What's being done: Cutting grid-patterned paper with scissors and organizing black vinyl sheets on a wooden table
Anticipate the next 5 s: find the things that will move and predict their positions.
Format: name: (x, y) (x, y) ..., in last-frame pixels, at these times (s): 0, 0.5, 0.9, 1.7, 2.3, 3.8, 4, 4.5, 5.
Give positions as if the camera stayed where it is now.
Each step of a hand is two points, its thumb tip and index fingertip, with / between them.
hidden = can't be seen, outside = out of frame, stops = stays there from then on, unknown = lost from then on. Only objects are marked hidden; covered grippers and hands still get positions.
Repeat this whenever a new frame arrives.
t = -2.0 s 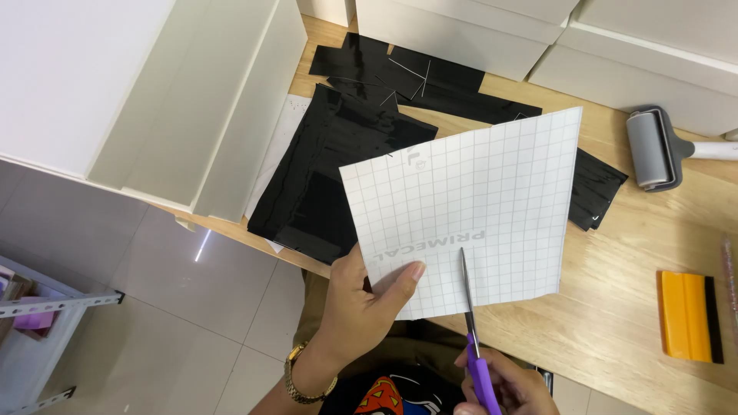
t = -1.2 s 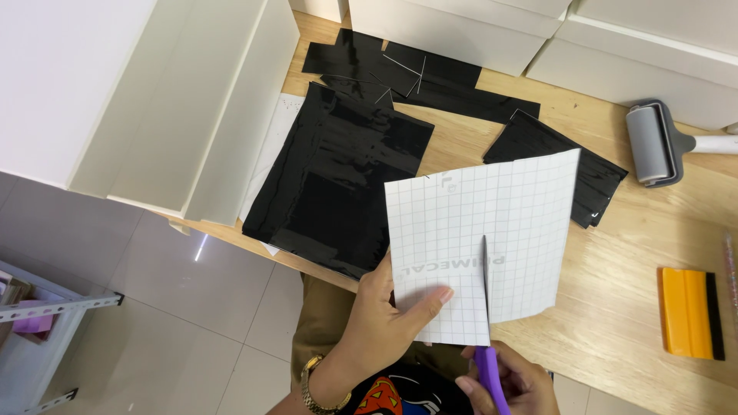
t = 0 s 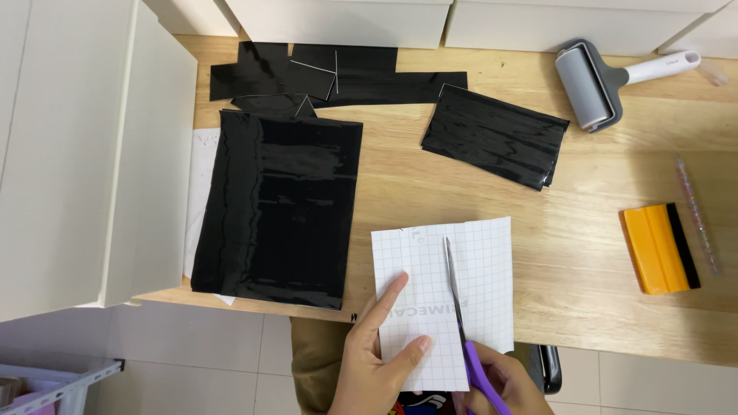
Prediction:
purple-handled scissors: (467, 346) (463, 338) (466, 308) (595, 267) (597, 284) stops
grid-backed black vinyl sheet: (442, 302) (439, 294) (427, 305) (455, 284) (500, 342) (487, 151) hidden hidden hidden
small grid-backed vinyl piece: hidden hidden (494, 281) (494, 281) (508, 349) hidden hidden hidden hidden
stack of small black vinyl pieces: (495, 136) (495, 136) (495, 136) (495, 136) (495, 136) (486, 155) (474, 145) (440, 186) (441, 189)
left hand: (427, 338)/(407, 276) (426, 332)/(405, 272) (436, 335)/(413, 275) (459, 321)/(410, 252) (454, 353)/(403, 267) (439, 139)/(428, 110) (425, 133)/(371, 91) (414, 212)/(412, 200) (423, 219)/(426, 206)
right hand: (464, 387)/(439, 355) (448, 385)/(440, 341) (444, 339)/(433, 306) (616, 314)/(623, 290) (555, 378)/(534, 368) (492, 159)/(509, 137) (493, 140)/(493, 129) (439, 207)/(450, 172) (451, 213)/(441, 199)

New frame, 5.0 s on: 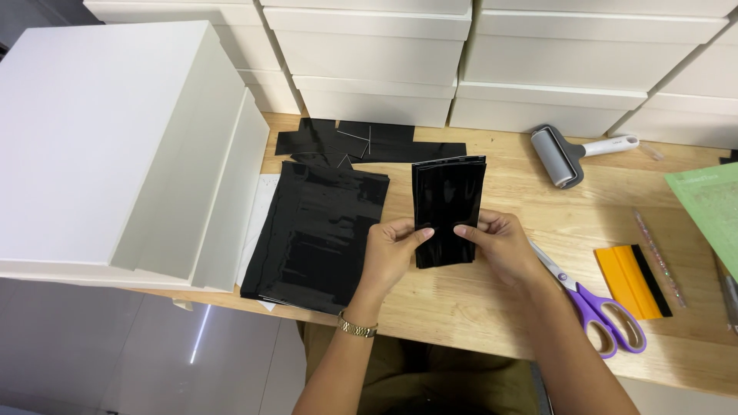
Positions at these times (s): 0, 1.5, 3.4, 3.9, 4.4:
purple-handled scissors: (582, 296) (588, 295) hidden outside outside
stack of small black vinyl pieces: (447, 211) (463, 175) stops
long grid-backed black vinyl sheet: hidden (313, 242) (498, 268) (488, 278) (487, 290)
left hand: (434, 230)/(436, 222) (268, 273)/(247, 264) (465, 345)/(461, 301) (468, 345)/(461, 346) (461, 351)/(434, 316)
right hand: (456, 230)/(448, 220) (615, 317)/(624, 301) unknown

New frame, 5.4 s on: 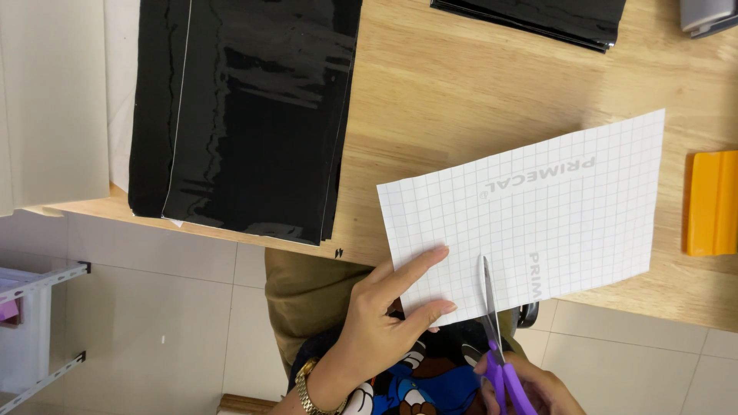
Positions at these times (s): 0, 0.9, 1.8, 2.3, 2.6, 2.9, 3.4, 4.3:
purple-handled scissors: (496, 352) (494, 352) (491, 349) (486, 346) (493, 343) (490, 341) (496, 331) (486, 290)
long grid-backed black vinyl sheet: (525, 221) (521, 222) (516, 220) (504, 220) (513, 242) (514, 244) (520, 257) (538, 244)
left hand: (449, 308)/(443, 257) (449, 309)/(440, 257) (447, 307)/(439, 254) (444, 302)/(416, 226) (453, 323)/(427, 241) (453, 326)/(428, 242) (458, 337)/(431, 249) (460, 320)/(432, 224)
right hand: (498, 398)/(471, 374) (495, 399)/(469, 372) (490, 410)/(470, 369) (478, 409)/(470, 368) (485, 404)/(466, 358) (470, 389)/(467, 356) (477, 372)/(466, 335) (470, 338)/(449, 290)

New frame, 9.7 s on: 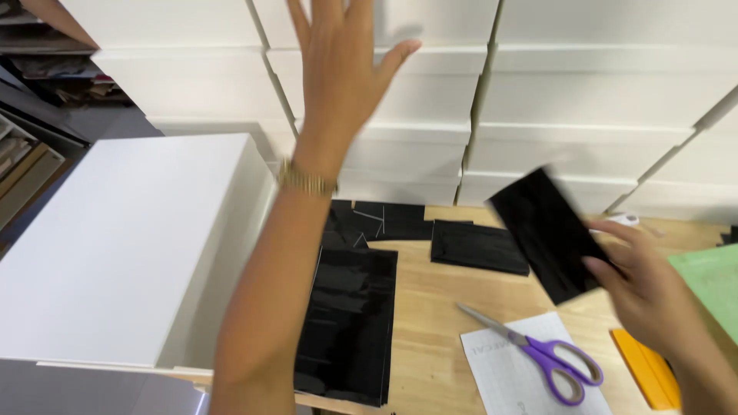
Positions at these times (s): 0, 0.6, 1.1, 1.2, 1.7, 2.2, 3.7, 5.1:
purple-handled scissors: (536, 349) (536, 349) (533, 341) (531, 339) (651, 380) (656, 398) outside outside
long grid-backed black vinyl sheet: (530, 375) (530, 375) (530, 375) (530, 375) (502, 413) (497, 395) (458, 322) (473, 341)
glossy black vinyl rectangle: (550, 235) (474, 242) hidden hidden hidden hidden hidden hidden
right hand: (593, 263)/(591, 226) (500, 243)/(495, 219) (557, 377)/(556, 349) (553, 371)/(554, 347) outside outside outside outside

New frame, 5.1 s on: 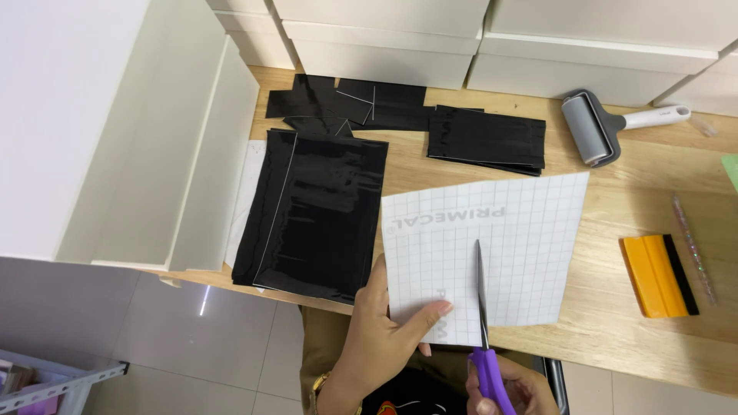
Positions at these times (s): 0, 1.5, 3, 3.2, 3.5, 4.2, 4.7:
purple-handled scissors: (485, 348) (479, 335) (636, 281) stops
stack of small black vinyl pieces: (485, 141) (485, 141) (485, 141) (485, 141) (476, 150) (447, 317) (492, 288)
long grid-backed black vinyl sheet: (479, 256) (429, 285) (489, 294) (507, 244) (478, 151) hidden hidden
narrow grid-backed vinyl piece: hidden (504, 216) (475, 299) (488, 253) hidden hidden hidden
left hand: (448, 303)/(422, 246) (445, 313)/(424, 283) (477, 314)/(487, 278) (463, 316)/(457, 270) (429, 299)/(427, 273) (477, 365)/(491, 354) (449, 308)/(452, 288)
right hand: (469, 398)/(473, 396) (469, 372)/(469, 374) (527, 284)/(517, 272) (538, 243)/(545, 219) (498, 141)/(547, 90) (459, 326)/(464, 284) (478, 303)/(498, 274)

